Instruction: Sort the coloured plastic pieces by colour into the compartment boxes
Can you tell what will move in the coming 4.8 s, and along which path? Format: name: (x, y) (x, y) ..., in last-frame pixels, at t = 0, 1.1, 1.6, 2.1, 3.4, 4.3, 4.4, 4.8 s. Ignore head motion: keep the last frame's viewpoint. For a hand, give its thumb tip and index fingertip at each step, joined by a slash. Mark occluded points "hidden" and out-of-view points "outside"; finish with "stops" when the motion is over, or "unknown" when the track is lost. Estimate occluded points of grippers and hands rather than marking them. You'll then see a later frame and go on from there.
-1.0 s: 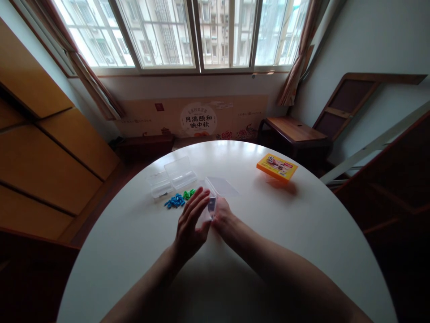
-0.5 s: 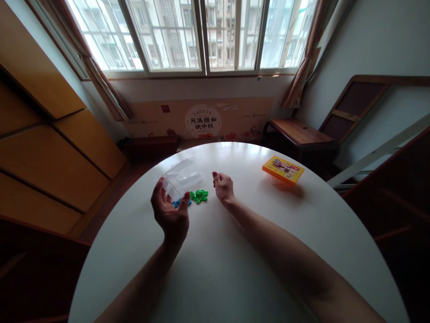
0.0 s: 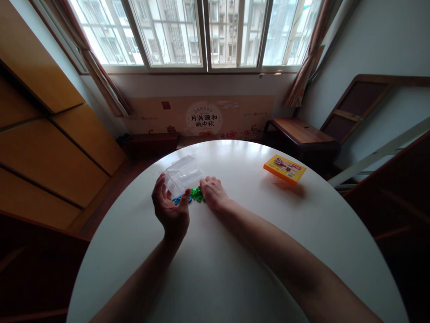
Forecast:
clear plastic box: (181, 178) (193, 180) (205, 166) (200, 164) (196, 163) stops
orange box with yellow label: (284, 169) (284, 169) (284, 169) (284, 169) (241, 194) (218, 204) (213, 205) (212, 198)
left hand: (192, 190)/(164, 178) (200, 195)/(184, 181) (193, 195)/(185, 184) (198, 196)/(191, 185) (225, 223)/(211, 190) (194, 192)/(201, 192) (190, 188)/(198, 192) (190, 187)/(200, 180)
right hand: (200, 186)/(200, 188) (209, 181)/(207, 178) (219, 166)/(217, 166) (213, 171)/(209, 165) (256, 212)/(244, 182) (237, 229)/(240, 178) (236, 232)/(234, 182) (230, 192)/(227, 183)

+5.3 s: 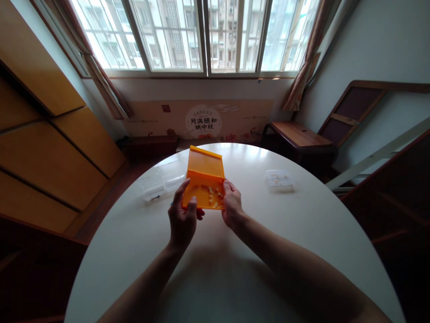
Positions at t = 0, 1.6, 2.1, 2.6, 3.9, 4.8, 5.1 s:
orange box with yellow label: (204, 181) (223, 195) (222, 192) (208, 186) (177, 177) (209, 175) (206, 176)
left hand: (195, 197)/(189, 180) (210, 210)/(215, 201) (208, 208)/(213, 203) (201, 201)/(191, 188) (178, 187)/(153, 178) (201, 195)/(189, 181) (200, 195)/(187, 180)

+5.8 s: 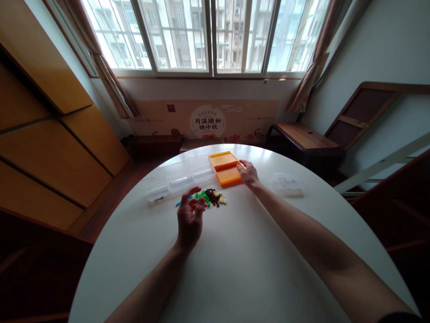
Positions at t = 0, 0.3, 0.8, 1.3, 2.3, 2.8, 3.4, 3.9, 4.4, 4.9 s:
clear plastic box: (288, 185) (288, 185) (258, 203) (234, 219) (234, 200) (254, 207) (234, 192) (171, 179) (178, 181) (194, 181)
left hand: (204, 199)/(199, 189) (207, 200)/(203, 191) (241, 234)/(236, 207) (232, 219)/(233, 206) (235, 215)/(220, 189) (238, 224)/(257, 216) (228, 212)/(220, 200) (188, 193)/(154, 183) (193, 194)/(162, 183) (206, 199)/(185, 185)
right hand: (238, 166)/(238, 162) (276, 184)/(275, 160) (264, 215)/(257, 189) (242, 238)/(239, 188) (243, 193)/(240, 191) (234, 188)/(230, 194) (242, 188)/(237, 193) (220, 185)/(223, 194) (220, 184)/(217, 189) (237, 180)/(234, 179)

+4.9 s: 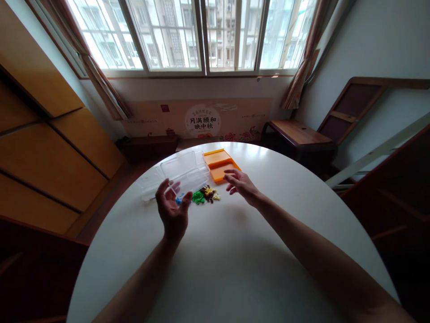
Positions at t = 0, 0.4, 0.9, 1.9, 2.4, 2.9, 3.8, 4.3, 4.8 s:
orange box with yellow label: (221, 165) (221, 165) (221, 165) (208, 164) stops
clear plastic box: (182, 178) (229, 186) (237, 163) (210, 163) stops
clear plastic box: (150, 188) (150, 188) (150, 188) (135, 188) stops
clear plastic box: (174, 175) (174, 175) (174, 175) (158, 175) stops
pile of coloured plastic pieces: (200, 196) (200, 196) (200, 196) (200, 196) (187, 194) stops
left hand: (193, 194)/(173, 182) (216, 208)/(213, 192) (172, 190)/(161, 183) (155, 190)/(152, 189) (184, 189)/(179, 183) (200, 204)/(188, 182) (145, 197)/(162, 180) (230, 319)/(235, 241) (209, 249)/(213, 219)
right hand: (224, 176)/(222, 175) (243, 184)/(241, 180) (249, 162)/(248, 163) (221, 169)/(221, 164) (187, 202)/(192, 182) (212, 186)/(209, 175) (309, 197)/(281, 190) outside/(241, 252) (273, 263)/(248, 242)

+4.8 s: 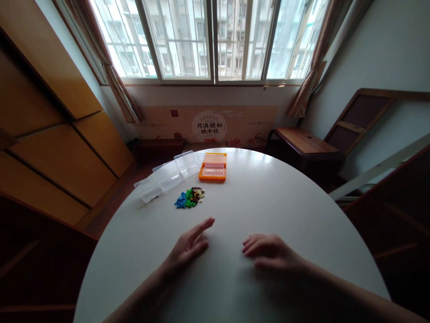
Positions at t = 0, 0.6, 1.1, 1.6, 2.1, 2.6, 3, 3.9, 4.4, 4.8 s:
clear plastic box: (187, 164) (187, 164) (187, 164) (187, 164) (188, 164) (209, 174) (215, 179) (222, 181) stops
orange box with yellow label: (213, 168) (213, 168) (213, 168) (213, 168) (214, 170) (237, 177) (237, 177) (247, 179) stops
clear plastic box: (214, 166) (214, 166) (214, 166) (214, 166) (216, 168) (243, 169) (270, 178) stops
clear plastic box: (148, 189) (148, 189) (148, 189) (148, 189) (148, 187) (166, 190) (170, 189) (176, 191) stops
clear plastic box: (167, 176) (167, 176) (167, 176) (167, 176) (167, 172) (188, 176) (192, 179) (198, 182) (198, 186) (198, 186)
pile of coloured plastic pieces: (189, 198) (195, 197) (224, 222) (223, 230) (223, 230) (223, 230) (223, 230) (223, 230) (231, 230) (231, 225)
left hand: (205, 245)/(211, 220) (201, 194)/(198, 184) (229, 227)/(227, 205) (192, 188)/(185, 177) (192, 178)/(185, 173) (207, 190)/(203, 182) (208, 198)/(207, 188) (215, 202)/(214, 191) (241, 250)/(241, 217) (233, 220)/(237, 210)
right hand: (261, 261)/(241, 243) (192, 207)/(191, 186) (224, 234)/(216, 211) (219, 191)/(216, 180) (222, 177)/(220, 181) (249, 178)/(246, 180) (273, 184)/(271, 186) (268, 192)/(260, 187) (259, 201)/(261, 180) (240, 233)/(231, 208)

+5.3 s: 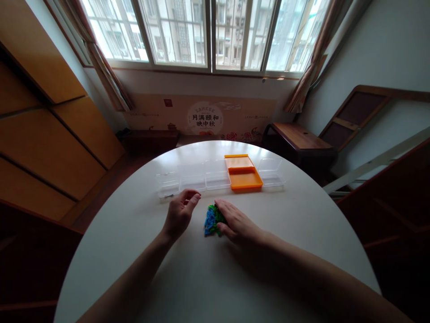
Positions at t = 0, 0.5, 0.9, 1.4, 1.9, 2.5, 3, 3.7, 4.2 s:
small blue plastic piece: hidden hidden hidden hidden (221, 218) (222, 217) (234, 196) (270, 179) (270, 179)
left hand: (199, 195)/(200, 197) (204, 223)/(202, 221) (204, 221)/(202, 222) (210, 215)/(210, 216) (217, 221)/(220, 221) (217, 221)/(222, 221) (216, 220)/(220, 219) (207, 207)/(209, 206) (201, 214)/(211, 211)
right hand: (220, 226)/(213, 203) (238, 209)/(230, 203) (245, 204)/(238, 202) (227, 215)/(223, 213) (224, 219)/(222, 221) (225, 219)/(222, 218) (239, 197)/(236, 198) (275, 174)/(272, 172) (254, 188)/(250, 187)

